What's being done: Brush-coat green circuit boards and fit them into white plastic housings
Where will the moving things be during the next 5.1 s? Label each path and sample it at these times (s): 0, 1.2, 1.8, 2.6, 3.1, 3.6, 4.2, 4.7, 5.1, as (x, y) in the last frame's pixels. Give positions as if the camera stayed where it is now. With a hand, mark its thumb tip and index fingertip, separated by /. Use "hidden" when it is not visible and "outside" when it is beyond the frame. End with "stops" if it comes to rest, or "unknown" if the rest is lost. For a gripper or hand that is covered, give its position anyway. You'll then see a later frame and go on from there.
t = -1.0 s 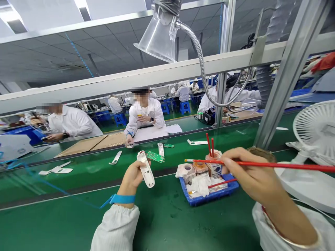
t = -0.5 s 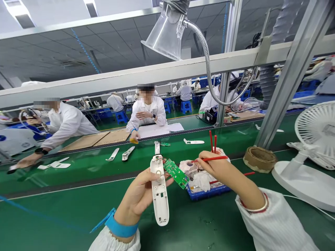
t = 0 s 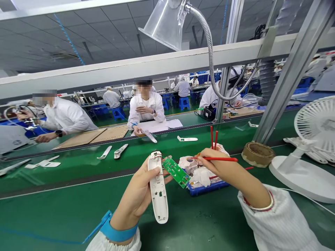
red-handled brush: (215, 159) (238, 187) (222, 160) (219, 173) stops
white plastic housing: (158, 188) (163, 189) (147, 181) (162, 198) (161, 189) (166, 187) (172, 169) (175, 193) (174, 195)
green circuit board: (176, 172) (182, 180) (164, 166) (189, 190) (188, 185) (190, 186) (185, 180) (186, 180) (182, 180)
left hand: (161, 167)/(160, 157) (167, 168)/(161, 151) (150, 163)/(147, 147) (167, 177)/(156, 150) (165, 177)/(160, 152) (164, 176)/(173, 158) (169, 177)/(181, 164) (178, 177)/(184, 178) (173, 178)/(180, 181)
right hand: (202, 157)/(204, 163) (237, 186)/(233, 190) (216, 156)/(219, 163) (212, 165)/(206, 170) (189, 179)/(183, 192) (184, 182)/(178, 184) (178, 173)/(180, 182) (179, 170)/(183, 181) (175, 180)/(182, 177)

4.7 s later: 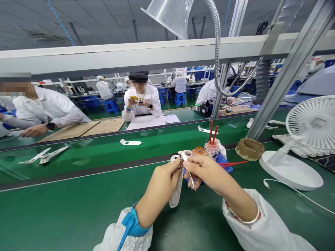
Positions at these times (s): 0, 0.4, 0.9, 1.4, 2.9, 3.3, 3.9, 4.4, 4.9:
white plastic housing: (176, 184) (175, 186) (175, 186) (175, 194) (184, 191) (182, 191) (180, 189) (182, 190) (180, 186)
green circuit board: (188, 172) (183, 172) (181, 174) (182, 177) (196, 170) (194, 165) (192, 166) (192, 166) (190, 169)
left hand: (180, 169)/(185, 170) (174, 170)/(181, 173) (173, 168)/(182, 166) (177, 170)/(184, 160) (186, 175)/(187, 155) (191, 181)/(185, 155) (189, 178)/(185, 156) (188, 174)/(186, 157) (182, 171)/(187, 154)
right hand: (182, 162)/(185, 173) (177, 172)/(183, 170) (180, 179)/(177, 155) (182, 181)/(178, 159) (193, 167)/(187, 152) (192, 160)/(185, 149) (191, 160)/(185, 150) (191, 162)/(184, 150) (188, 165)/(184, 151)

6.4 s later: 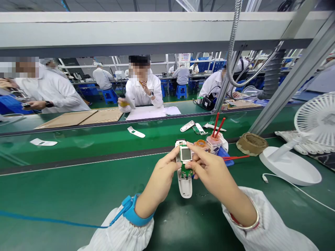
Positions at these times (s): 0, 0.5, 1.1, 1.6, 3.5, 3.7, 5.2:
red-handled brush: (226, 158) (226, 158) (226, 158) (226, 158) (226, 158) (226, 158) (200, 128)
white plastic housing: (214, 127) (214, 127) (214, 127) (214, 127) (214, 127) (189, 116) (152, 131)
green circuit board: hidden hidden hidden hidden hidden (170, 127) (168, 139)
left hand: (183, 162)/(188, 142) (188, 157)/(196, 148) (179, 150)/(176, 138) (183, 153)/(177, 141) (178, 119)/(176, 118) (168, 127)/(165, 126) (157, 134)/(162, 132)

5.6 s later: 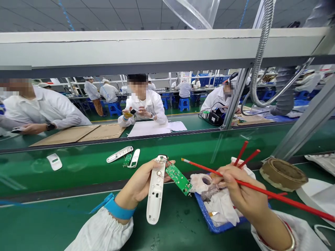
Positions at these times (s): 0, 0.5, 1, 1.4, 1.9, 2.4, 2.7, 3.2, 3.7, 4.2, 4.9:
red-handled brush: (246, 185) (270, 172) (269, 170) (243, 187) (249, 197) (272, 192) (292, 182) (231, 200) (266, 207) stops
green circuit board: (179, 179) (176, 156) stops
white plastic housing: (120, 154) (120, 154) (101, 162) (142, 189) (167, 200) (167, 199) (169, 181) hidden hidden hidden hidden
green circuit board: (127, 160) (118, 156) (114, 154) (157, 171) (184, 185) (185, 180) (180, 165) (214, 216) hidden hidden hidden
left hand: (163, 164)/(170, 160) (140, 141)/(140, 139) (105, 154)/(106, 152) (143, 166)/(144, 160) (166, 172)/(167, 166) (164, 170)/(164, 165) (165, 166)/(163, 155) (177, 189)/(166, 151) (204, 213)/(178, 162) (193, 206)/(195, 170) (192, 198)/(199, 199)
right hand: (224, 176)/(216, 180) (254, 165)/(245, 167) (260, 164)/(250, 164) (223, 182)/(223, 181) (218, 189)/(217, 190) (230, 180)/(233, 180) (276, 176)/(276, 178) (239, 194)/(238, 195) (237, 204)/(217, 228) (232, 217)/(215, 218) (210, 231)/(202, 210)

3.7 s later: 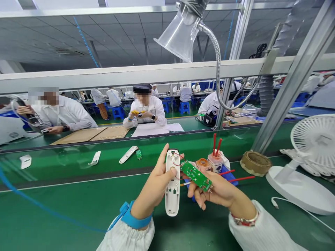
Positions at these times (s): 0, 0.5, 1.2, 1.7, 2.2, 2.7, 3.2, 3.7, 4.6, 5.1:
white plastic housing: (173, 183) (178, 177) (178, 168) (177, 170) (181, 177) (181, 172) (184, 171) (182, 174) (185, 177) (185, 173)
green circuit board: (196, 176) (199, 181) (187, 182) (184, 174) (188, 172) (187, 167) (185, 170) (185, 171) (188, 172) (187, 173)
left hand: (177, 166)/(167, 145) (175, 171)/(178, 151) (176, 168)/(179, 167) (176, 168)/(183, 169) (182, 162)/(186, 170) (183, 162)/(188, 158) (181, 159)/(182, 153) (178, 161)/(185, 156) (181, 163)/(183, 154) (182, 164)/(180, 150)
right hand: (199, 167)/(189, 183) (194, 172)/(188, 178) (182, 180)/(181, 174) (181, 174)/(182, 172) (186, 167)/(183, 165) (183, 167)/(183, 164) (183, 170)/(184, 161) (183, 172)/(185, 160) stops

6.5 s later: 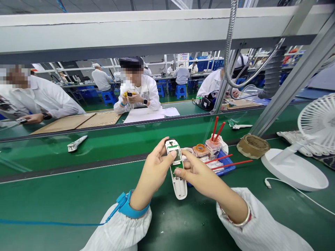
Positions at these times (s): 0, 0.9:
right hand: (176, 169)/(173, 152) (175, 162)/(175, 149)

